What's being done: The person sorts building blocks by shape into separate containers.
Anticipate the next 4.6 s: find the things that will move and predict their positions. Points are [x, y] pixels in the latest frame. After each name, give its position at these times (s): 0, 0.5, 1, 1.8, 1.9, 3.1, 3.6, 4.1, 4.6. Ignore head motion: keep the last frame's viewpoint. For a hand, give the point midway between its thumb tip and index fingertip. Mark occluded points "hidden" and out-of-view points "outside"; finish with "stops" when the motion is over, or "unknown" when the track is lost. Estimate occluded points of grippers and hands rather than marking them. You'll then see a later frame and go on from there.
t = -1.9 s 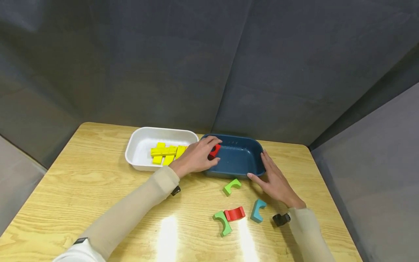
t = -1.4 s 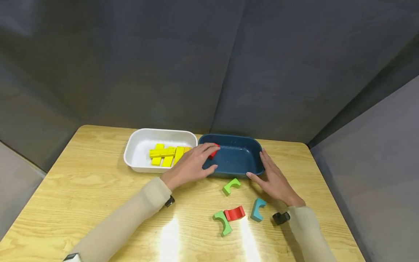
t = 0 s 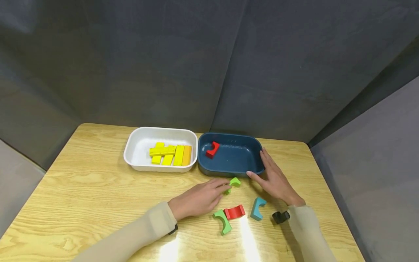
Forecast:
lime green arch block: [233, 183] [231, 185] [231, 187] [225, 195] [224, 196] [219, 195] [221, 189] [224, 172] hidden
left hand: [232, 190] [232, 195] [233, 193] [236, 193] [236, 194] [230, 194] [232, 188] [236, 171] unknown

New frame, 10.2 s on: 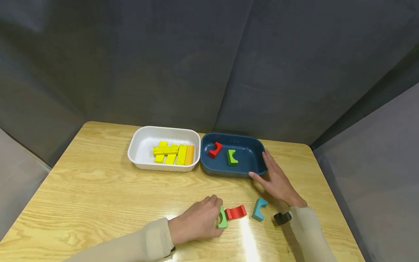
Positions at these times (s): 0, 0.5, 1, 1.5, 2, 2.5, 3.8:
light green arch block: [223, 217] [221, 216] [219, 207] [219, 199] [220, 190] [222, 175] hidden
left hand: [227, 217] [225, 215] [223, 205] [224, 196] [227, 187] [229, 173] unknown

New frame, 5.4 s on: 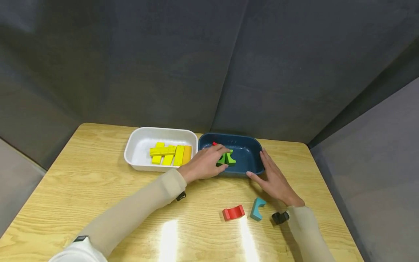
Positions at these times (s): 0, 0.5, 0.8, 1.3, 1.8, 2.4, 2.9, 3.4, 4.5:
red arch block: [234, 213] [234, 213] [234, 213] [234, 213] [234, 214] [233, 214] [231, 215] [230, 211] [224, 190]
left hand: [234, 158] [239, 174] [240, 191] [240, 207] [239, 210] [241, 212] [238, 215] [238, 211] [233, 190]

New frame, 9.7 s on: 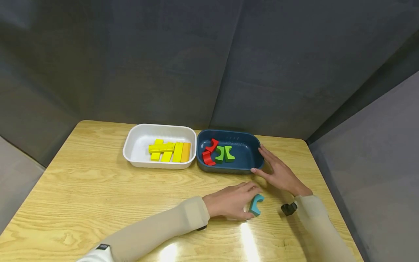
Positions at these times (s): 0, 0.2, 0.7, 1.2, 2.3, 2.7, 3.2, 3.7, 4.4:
light blue arch block: [255, 205] [256, 205] [256, 205] [255, 206] [247, 203] [240, 199] [229, 190] [230, 174] [240, 152]
left hand: [263, 201] [265, 202] [263, 201] [261, 203] [253, 199] [247, 195] [236, 188] [238, 172] [246, 151]

